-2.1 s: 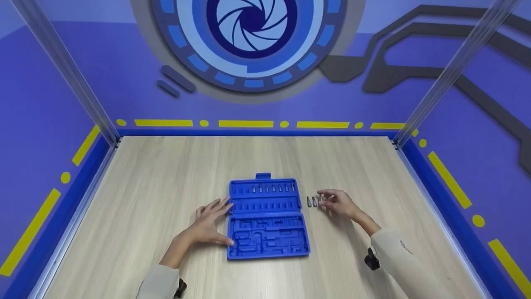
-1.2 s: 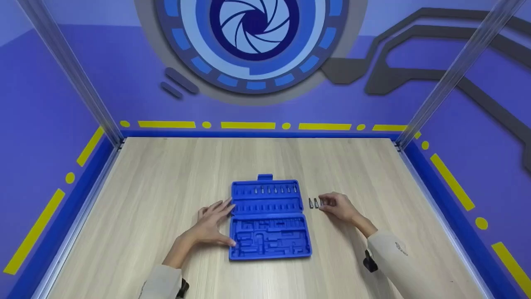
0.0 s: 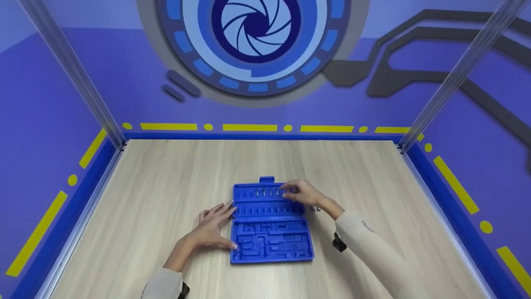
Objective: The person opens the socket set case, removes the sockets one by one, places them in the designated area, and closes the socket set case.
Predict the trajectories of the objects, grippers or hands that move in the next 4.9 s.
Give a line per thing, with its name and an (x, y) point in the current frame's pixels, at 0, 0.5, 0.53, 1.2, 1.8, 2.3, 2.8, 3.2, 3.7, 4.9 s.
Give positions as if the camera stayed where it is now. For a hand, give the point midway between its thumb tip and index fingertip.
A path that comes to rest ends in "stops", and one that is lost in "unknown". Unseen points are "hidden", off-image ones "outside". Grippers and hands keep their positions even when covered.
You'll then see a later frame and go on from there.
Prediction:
small metal bit socket: (258, 193) (258, 193) (258, 193) (258, 192) (258, 189) (258, 190) (258, 189) (258, 187) (269, 188) (295, 191)
right hand: (285, 195) (261, 196) (261, 196) (261, 194) (260, 192) (259, 192) (260, 192) (261, 184) (272, 186) (298, 193)

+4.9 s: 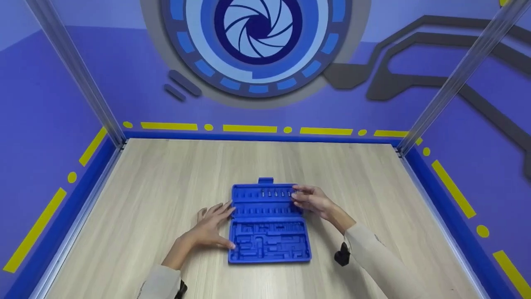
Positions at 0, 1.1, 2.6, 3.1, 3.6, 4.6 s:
small metal bit socket: (294, 193) (322, 198) (329, 208) stops
right hand: (296, 194) (323, 201) (324, 201) (290, 198) (268, 196) (266, 195)

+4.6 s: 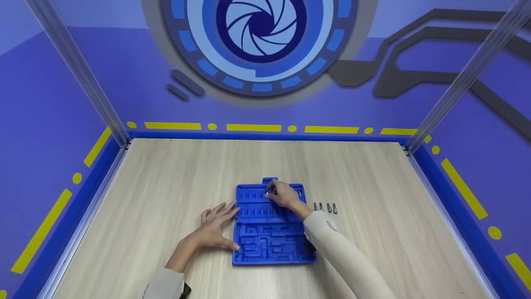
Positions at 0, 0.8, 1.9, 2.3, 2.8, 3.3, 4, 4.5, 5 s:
small metal bit socket: (268, 193) (268, 192) (276, 192) (293, 193) (313, 193) (332, 198) (340, 203) stops
right hand: (270, 196) (270, 197) (279, 194) (294, 195) (312, 197) (332, 200) (342, 206) (341, 210) (341, 210)

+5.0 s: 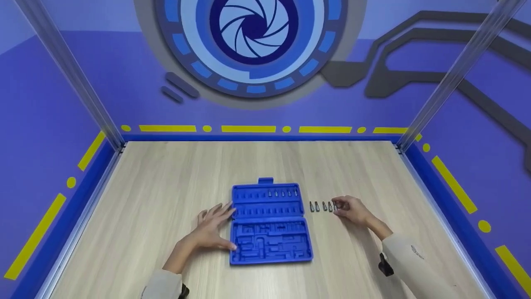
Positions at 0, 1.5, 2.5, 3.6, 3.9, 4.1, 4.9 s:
small metal bit socket: (270, 194) (270, 194) (271, 192) (271, 192) (272, 190) (276, 190) (300, 189)
right hand: (336, 208) (279, 194) (273, 194) (273, 196) (274, 192) (278, 191) (302, 190)

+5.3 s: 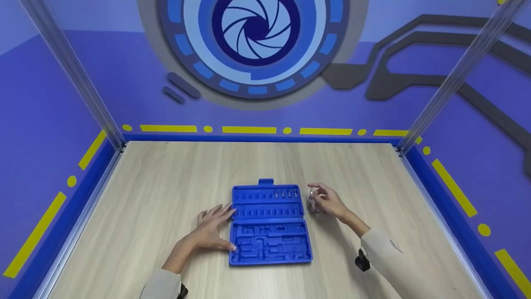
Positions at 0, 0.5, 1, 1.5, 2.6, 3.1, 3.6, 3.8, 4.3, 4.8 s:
small metal bit socket: (311, 192) (324, 195) (334, 202) (338, 206) stops
right hand: (313, 194) (325, 199) (334, 206) (337, 209) (340, 210) (332, 201) (292, 192) (282, 195) stops

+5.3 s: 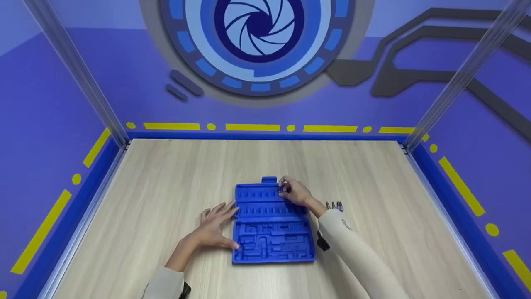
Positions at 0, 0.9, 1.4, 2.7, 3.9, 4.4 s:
small metal bit socket: (281, 189) (283, 189) (294, 188) (335, 192) (347, 202) (346, 206)
right hand: (283, 193) (286, 193) (296, 193) (337, 196) (349, 204) (346, 209)

